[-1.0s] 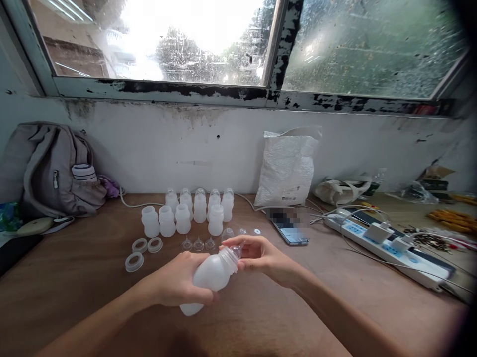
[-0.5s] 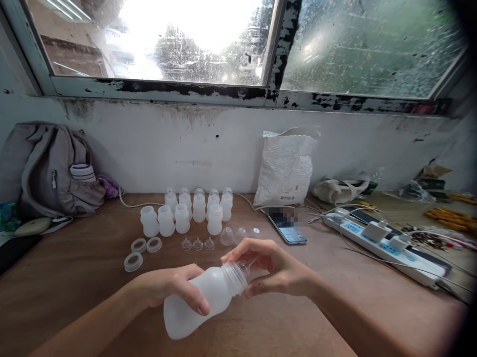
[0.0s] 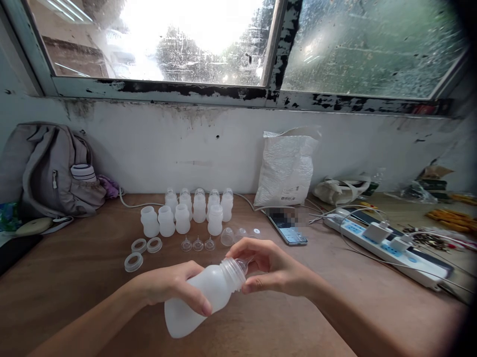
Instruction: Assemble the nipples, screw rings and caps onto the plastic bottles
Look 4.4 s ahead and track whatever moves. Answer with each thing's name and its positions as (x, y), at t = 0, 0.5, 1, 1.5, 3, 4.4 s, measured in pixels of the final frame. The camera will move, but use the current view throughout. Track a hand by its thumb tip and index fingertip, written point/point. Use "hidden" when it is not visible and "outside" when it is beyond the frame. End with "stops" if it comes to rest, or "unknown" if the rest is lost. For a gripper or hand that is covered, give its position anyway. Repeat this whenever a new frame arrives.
frosted plastic baby bottle: (198, 298) (198, 302) (209, 282) (217, 289) (220, 315) (201, 267)
screw ring with clear nipple: (234, 274) (234, 278) (232, 281) hidden hidden (212, 248)
left hand: (210, 317)/(215, 306) (204, 317)/(213, 313) (202, 297)/(201, 283) (201, 271)/(213, 271) (211, 284)/(222, 289) (212, 282)/(210, 268)
right hand: (247, 295)/(230, 262) (243, 302)/(230, 268) (224, 266)/(233, 284) (220, 316)/(224, 301) (225, 345)/(221, 340) (242, 232)/(240, 219)

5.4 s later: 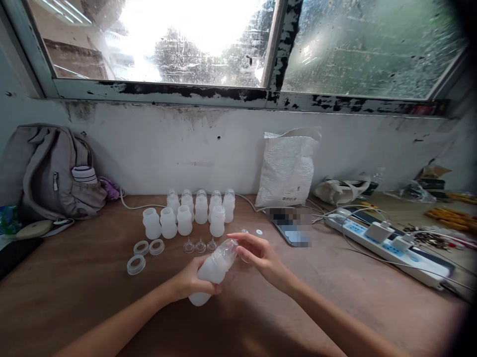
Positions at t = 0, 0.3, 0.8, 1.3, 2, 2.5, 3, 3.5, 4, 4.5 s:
frosted plastic baby bottle: (209, 279) (208, 288) (216, 288) (219, 296) (212, 264) (213, 267) (214, 274) (215, 280) (216, 305) (219, 325)
screw ring with clear nipple: (224, 257) (224, 258) (228, 260) (231, 264) (236, 264) (237, 268) (243, 278) (246, 283) (259, 304) (272, 321)
clear dome cap: (229, 249) (229, 249) (233, 251) (235, 256) (242, 264) (244, 269) (252, 279) (255, 283) (271, 302) (288, 318)
left hand: (222, 291)/(223, 268) (219, 289)/(227, 281) (232, 294)/(228, 281) (237, 299)/(231, 286) (217, 265)/(213, 253) (219, 278)/(212, 258) (221, 285)/(213, 263) (221, 287)/(211, 266) (223, 325)/(214, 285) (232, 341)/(219, 302)
right hand: (237, 248)/(228, 238) (237, 250)/(227, 236) (234, 248)/(234, 248) (234, 248)/(229, 248) (233, 246)/(232, 254) (235, 248)/(232, 256) (237, 259)/(236, 262) (238, 260)/(242, 265) (254, 269)/(254, 290) (264, 276)/(264, 309)

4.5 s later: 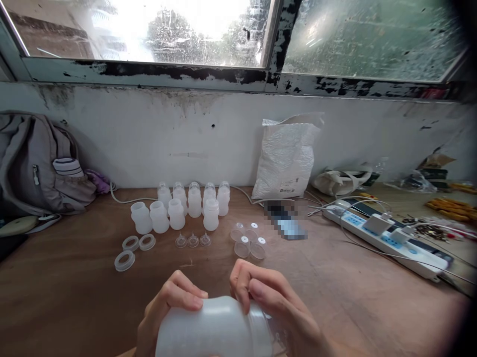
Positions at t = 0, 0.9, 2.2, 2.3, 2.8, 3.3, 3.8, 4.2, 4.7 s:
frosted plastic baby bottle: (203, 331) (205, 280) (193, 214) stops
screw ring with clear nipple: (260, 331) (234, 283) (192, 198) stops
clear dome cap: (277, 335) (242, 283) (191, 191) stops
white screw ring: (124, 261) (124, 261) (124, 261) (124, 261) (129, 259) (133, 257) (148, 264) (194, 262) (196, 266)
clear silicone nipple: (205, 239) (205, 239) (205, 239) (205, 239) (205, 239) (205, 239) (199, 255) (199, 260) (199, 266)
left hand: outside/(200, 312) (208, 279)/(202, 269) (150, 264)/(155, 254) (149, 265)/(155, 256) (141, 260)/(146, 252) (132, 258)/(129, 253) (149, 268)/(149, 259) (195, 273)/(196, 257) (201, 277)/(201, 262)
right hand: (251, 283)/(251, 319) (227, 250)/(231, 269) (185, 202)/(187, 191) (186, 203)/(188, 192) (191, 204)/(191, 192) (204, 241)/(203, 235) (198, 261)/(201, 258) (208, 257)/(203, 249) (208, 257)/(203, 260)

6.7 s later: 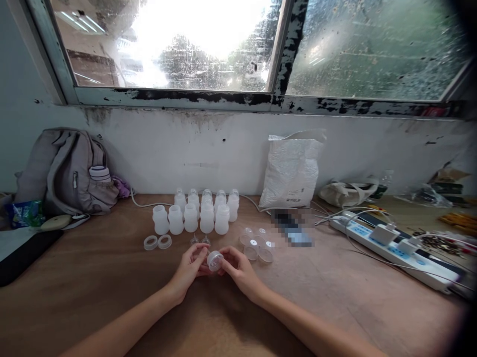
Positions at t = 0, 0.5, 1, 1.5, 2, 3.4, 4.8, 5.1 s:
white screw ring: (215, 261) (214, 262) (214, 267) (216, 271) (216, 264) (212, 275) (216, 261) (214, 267)
clear silicone nipple: (215, 262) (215, 265) (215, 270) (216, 274) (216, 267) (212, 279) (223, 257) (220, 262)
left hand: (208, 248)/(210, 248) (213, 265)/(214, 260) (214, 268)/(214, 268) (215, 268)/(213, 272) (214, 267)/(215, 262) (210, 275)/(210, 272) (203, 247)/(208, 241) (194, 213)/(194, 208)
right hand: (218, 258)/(217, 257) (219, 261)/(218, 260) (220, 268)/(220, 267) (218, 268)/(218, 270) (222, 271)/(216, 262) (218, 279)/(214, 276) (226, 250)/(228, 258) (222, 254)/(225, 261)

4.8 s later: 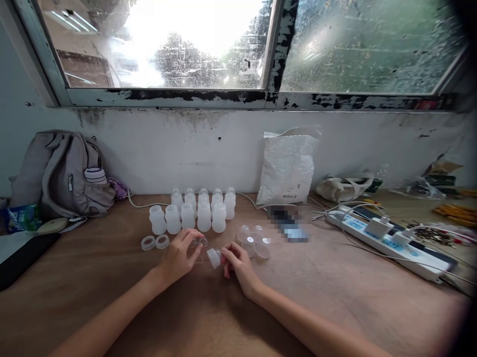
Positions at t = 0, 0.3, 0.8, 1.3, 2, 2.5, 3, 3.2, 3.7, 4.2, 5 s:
white screw ring: (213, 258) (211, 264) (213, 261) (226, 237) (220, 245) (225, 252) (227, 242) (229, 248) (231, 254) (230, 256) (229, 272)
clear silicone nipple: (220, 254) (217, 259) (219, 256) (231, 231) (222, 237) (229, 243) (229, 233) (232, 239) (236, 247) (236, 249) (231, 263)
frosted plastic baby bottle: (188, 217) (189, 218) (190, 217) (215, 260) (215, 279) (205, 292) (213, 275) (214, 283) (210, 282) (209, 283) (227, 312)
left hand: (200, 245)/(204, 239) (191, 212)/(190, 206) (193, 210)/(192, 212) (220, 254)/(216, 240) (225, 274)/(225, 271) (208, 272)/(230, 290) (229, 274)/(227, 271) (229, 279)/(230, 276) (227, 282)/(228, 276) (226, 283)/(226, 275) (239, 327)/(241, 307)
right hand: (222, 247)/(225, 255) (218, 251)/(222, 258) (221, 247)/(224, 253) (235, 227)/(233, 230) (226, 238)/(224, 234) (234, 247)/(224, 241) (236, 239)/(228, 232) (237, 240)/(231, 240) (235, 239)/(240, 249) (235, 239)/(245, 247) (214, 280)/(212, 272)

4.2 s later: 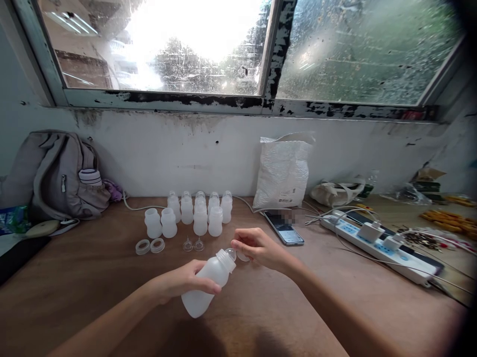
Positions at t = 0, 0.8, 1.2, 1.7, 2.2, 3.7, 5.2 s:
white screw ring: (226, 261) (224, 278) (226, 277) (223, 233) (211, 240) (210, 241) (216, 244)
clear silicone nipple: (232, 254) (226, 268) (229, 274) (226, 231) (213, 233) (211, 234) (219, 236)
frosted plastic baby bottle: (204, 289) (222, 319) (218, 295) (214, 247) (207, 258) (205, 268) (207, 271)
clear dome cap: (239, 238) (239, 238) (239, 238) (239, 238) (239, 238) (227, 250) (223, 229)
left hand: (221, 289)/(222, 281) (234, 335)/(236, 313) (235, 310)/(230, 288) (224, 255)/(219, 236) (224, 261)/(216, 249) (213, 265)/(212, 255) (215, 269)/(216, 256)
right hand: (230, 243)/(241, 252) (209, 285)/(207, 277) (209, 279)/(210, 270) (208, 229)/(208, 221) (239, 247)/(235, 237) (228, 249)/(228, 244) (235, 231)/(220, 218)

